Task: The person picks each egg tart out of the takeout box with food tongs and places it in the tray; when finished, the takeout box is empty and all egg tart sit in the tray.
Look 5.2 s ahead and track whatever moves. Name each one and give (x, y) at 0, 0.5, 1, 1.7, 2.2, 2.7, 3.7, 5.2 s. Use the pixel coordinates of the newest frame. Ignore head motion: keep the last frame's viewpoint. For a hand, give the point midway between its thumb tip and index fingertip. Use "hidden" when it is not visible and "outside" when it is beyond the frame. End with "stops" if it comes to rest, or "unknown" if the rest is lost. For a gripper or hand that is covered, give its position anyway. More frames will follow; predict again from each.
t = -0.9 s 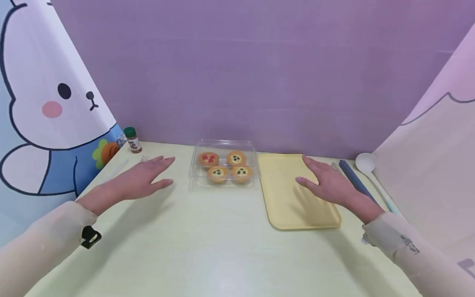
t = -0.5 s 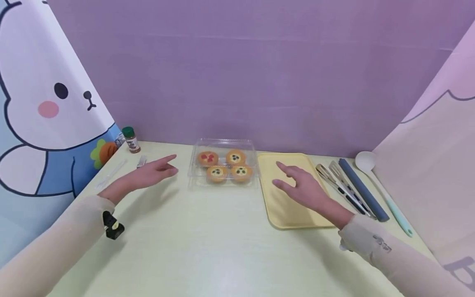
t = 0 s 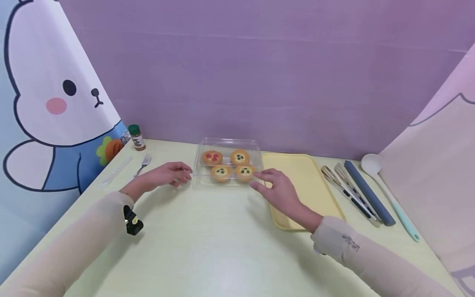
clear plastic takeout box hinged lid: (229, 158) (229, 158) (229, 158) (231, 158) (231, 157) (232, 156) (234, 148) (241, 129)
left hand: (188, 173) (192, 177) (193, 179) (195, 180) stops
right hand: (250, 179) (227, 179) (212, 174) (203, 180) (201, 180) (202, 178) (207, 147) (209, 111)

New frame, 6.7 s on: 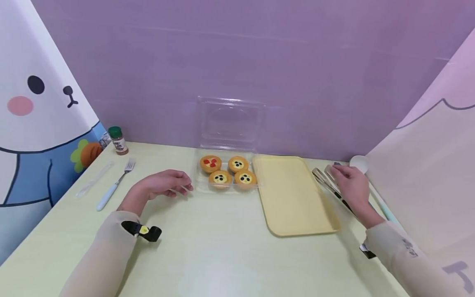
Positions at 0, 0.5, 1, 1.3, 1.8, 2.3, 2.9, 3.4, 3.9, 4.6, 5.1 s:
metal food tongs: (338, 193) (338, 193) (341, 192) (341, 192) (341, 191) (341, 189) (331, 174) (304, 169) (264, 168) (239, 165) (235, 165)
right hand: (332, 168) (343, 185) (340, 191) (339, 192) (340, 194) (340, 191) (329, 175) (303, 170) (265, 170) (239, 167) (235, 166)

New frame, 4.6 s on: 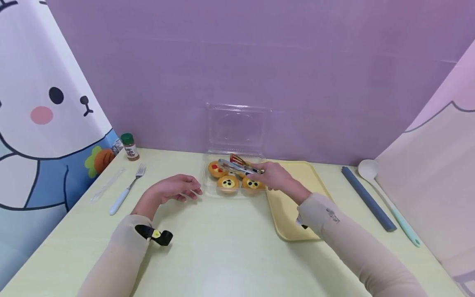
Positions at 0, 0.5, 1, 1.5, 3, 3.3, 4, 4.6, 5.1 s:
metal food tongs: (247, 169) (243, 169) (242, 170) (240, 170) (239, 170) (237, 170) (237, 171) (237, 170) (238, 166)
right hand: (247, 171) (242, 170) (242, 171) (241, 172) (240, 172) (238, 173) (236, 175) (238, 172) (239, 168)

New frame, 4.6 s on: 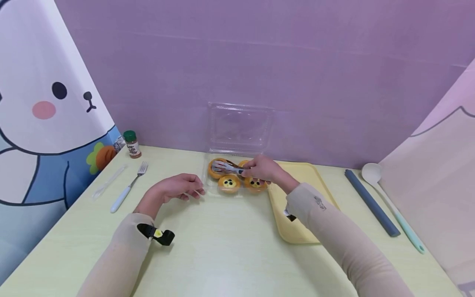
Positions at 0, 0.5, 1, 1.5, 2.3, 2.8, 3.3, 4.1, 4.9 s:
metal food tongs: (240, 170) (241, 166) (245, 165) (254, 167) (278, 171) (301, 172) (308, 176) (302, 184) (304, 182)
egg tart with red topping: (218, 168) (219, 164) (222, 160) (230, 160) (254, 161) (277, 161) (286, 164) (282, 175) (282, 176)
right hand: (240, 173) (241, 169) (246, 168) (255, 170) (284, 178) (306, 180) (312, 181) (307, 189) (311, 187)

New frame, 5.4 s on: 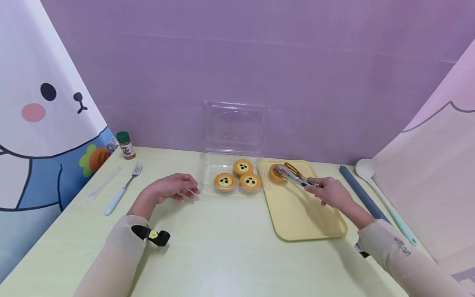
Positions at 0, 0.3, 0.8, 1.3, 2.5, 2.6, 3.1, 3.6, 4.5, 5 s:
metal food tongs: (300, 179) (299, 179) (298, 179) (299, 180) (287, 174) (281, 174) (272, 167) (266, 166) (262, 168) (258, 168)
right hand: (306, 183) (305, 184) (305, 185) (306, 184) (293, 179) (288, 178) (275, 171) (269, 170) (264, 169) (260, 172)

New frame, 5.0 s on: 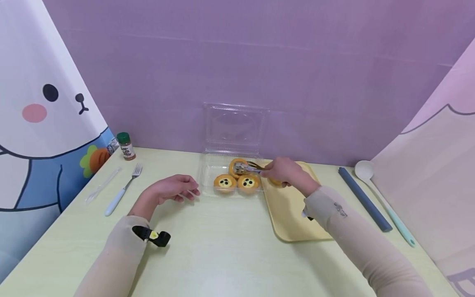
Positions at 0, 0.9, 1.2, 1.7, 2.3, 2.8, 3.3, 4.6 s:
metal food tongs: (258, 169) (251, 166) (251, 167) (250, 167) (251, 164) (256, 162) (260, 164) (273, 165)
egg tart with blueberries: (239, 167) (233, 165) (231, 164) (230, 164) (229, 160) (232, 156) (237, 156) (249, 154)
right hand: (260, 173) (253, 169) (252, 170) (251, 171) (252, 167) (257, 165) (263, 167) (275, 169)

